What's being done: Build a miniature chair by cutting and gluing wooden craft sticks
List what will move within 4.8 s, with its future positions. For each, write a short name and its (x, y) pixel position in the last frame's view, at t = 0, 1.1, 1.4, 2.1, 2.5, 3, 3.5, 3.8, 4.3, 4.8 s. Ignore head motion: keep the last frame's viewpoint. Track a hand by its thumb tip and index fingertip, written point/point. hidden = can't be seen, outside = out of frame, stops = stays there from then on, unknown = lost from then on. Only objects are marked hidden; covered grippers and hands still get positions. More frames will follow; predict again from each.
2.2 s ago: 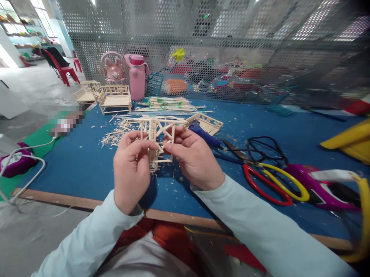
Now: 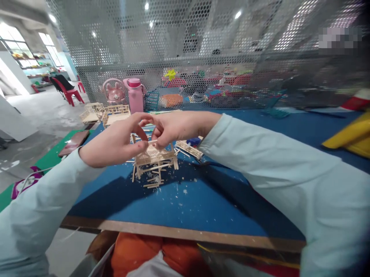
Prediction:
miniature wooden stick chair: (155, 156) (156, 154) (156, 156) (157, 156) (156, 157) (156, 158) (157, 165) (156, 147) (156, 136) (157, 145)
left hand: (145, 143)/(156, 123) (153, 139)/(155, 133) (153, 143)/(156, 134) (153, 142)/(156, 135) (152, 143)/(156, 136) (153, 147)/(156, 139) (153, 154)/(158, 151) (142, 137)/(142, 129) (150, 139)/(146, 124) (161, 153)/(165, 150)
right hand: (158, 149)/(141, 138) (155, 143)/(152, 140) (159, 146)/(150, 136) (162, 143)/(152, 135) (168, 141)/(156, 134) (168, 152)/(158, 137) (170, 162)/(161, 153) (176, 143)/(169, 144) (176, 148)/(179, 152) (172, 151)/(179, 148)

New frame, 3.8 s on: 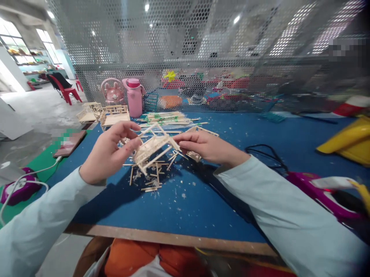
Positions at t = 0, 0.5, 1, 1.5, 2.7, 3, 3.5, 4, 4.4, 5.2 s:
miniature wooden stick chair: (155, 149) (154, 138) (155, 147) (149, 149) stops
scissors with red and yellow handles: (263, 181) (263, 181) (263, 181) (263, 181) (275, 233) (199, 201) (193, 203) (195, 209) (187, 206) (268, 234)
short wooden stick piece: hidden (175, 155) (172, 159) (170, 167) (178, 180) (174, 176) (172, 175) hidden hidden (184, 193)
left hand: (140, 140)/(140, 130) (148, 141)/(144, 126) (159, 156)/(164, 153) (168, 170)/(171, 170) (187, 184)/(183, 185) (184, 183)/(180, 185) (182, 182)/(176, 186) (180, 180)/(175, 189) (179, 185)/(178, 191) (187, 195)/(179, 208)
right hand: (175, 146)/(168, 146) (175, 151)/(178, 155) (171, 154)/(178, 151) (170, 166)/(176, 163) (273, 242)/(256, 208) (186, 201)/(192, 183) (178, 202)/(184, 183) (174, 217)/(181, 187) (166, 215)/(177, 186) (270, 233)/(263, 225)

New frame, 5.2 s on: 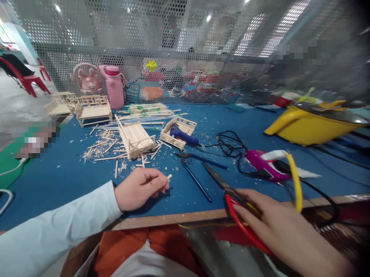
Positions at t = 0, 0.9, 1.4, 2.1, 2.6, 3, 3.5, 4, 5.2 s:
miniature wooden stick chair: (135, 139) (135, 139) (148, 133) (150, 141) (151, 143) (152, 144) (152, 144) (152, 144) (144, 149)
scissors with red and yellow handles: (234, 199) (216, 169) stops
short wooden stick piece: (169, 177) (176, 151) (181, 135) (148, 150) hidden hidden hidden (147, 146) hidden
left hand: (172, 178)/(166, 191) (146, 141)/(148, 131) (146, 137)/(143, 142) (155, 153)/(155, 155) (148, 149)/(149, 158) (148, 149)/(148, 161) (148, 146)/(149, 158) (143, 147)/(149, 155) (137, 167)/(127, 133)
right hand: (235, 198)/(231, 193) (165, 165)/(166, 172) (177, 137)/(176, 137) (157, 148)/(147, 148) (163, 147)/(151, 137) (160, 148)/(156, 124) (152, 146)/(147, 122) (152, 147)/(148, 120) (146, 152)/(140, 155)

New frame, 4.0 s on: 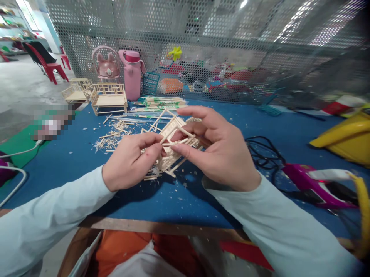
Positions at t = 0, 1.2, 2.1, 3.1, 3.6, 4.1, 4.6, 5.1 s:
miniature wooden stick chair: (173, 142) (161, 146) (161, 142) (156, 143) (163, 138) (163, 132) stops
short wooden stick piece: (166, 144) hidden hidden (176, 134) (170, 132) (165, 131) stops
left hand: (160, 144)/(167, 154) (150, 165)/(143, 126) (152, 152)/(145, 149) (142, 125)/(132, 110) (160, 138)/(157, 106) (159, 133)/(151, 109) (161, 133)/(155, 107) (160, 138)/(155, 105)
right hand: (173, 145)/(173, 112) (161, 150)/(154, 152) (188, 108)/(186, 107) (173, 140)/(168, 142) (165, 128)/(159, 131) (174, 134)/(166, 126) (171, 134)/(166, 130) (168, 133)/(164, 133)

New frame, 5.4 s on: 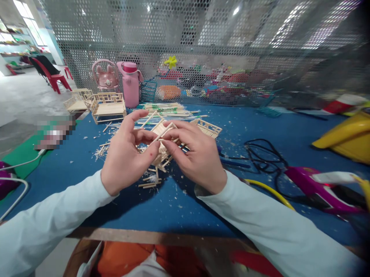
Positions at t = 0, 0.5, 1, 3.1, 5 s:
miniature wooden stick chair: (162, 141) (166, 140) (165, 140) (162, 147) (159, 147)
left hand: (158, 144)/(149, 114) (158, 140)/(148, 116) (159, 141)/(151, 118) (153, 155)/(158, 165) (134, 136)/(135, 143)
right hand: (164, 140)/(161, 141) (178, 146)/(180, 127) (174, 145)/(177, 128) unknown

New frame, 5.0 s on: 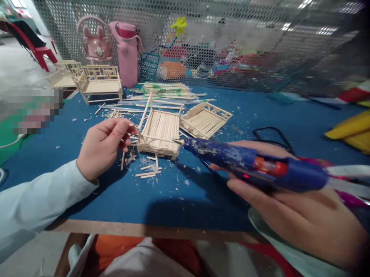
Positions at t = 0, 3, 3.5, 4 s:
miniature wooden stick chair: (160, 132) (167, 140) (168, 140) (168, 136)
blue hot glue gun: (254, 165) hidden hidden (316, 172)
left hand: (130, 118)/(132, 127) (149, 146)/(147, 152) (150, 145)/(147, 152) (147, 137)/(145, 147)

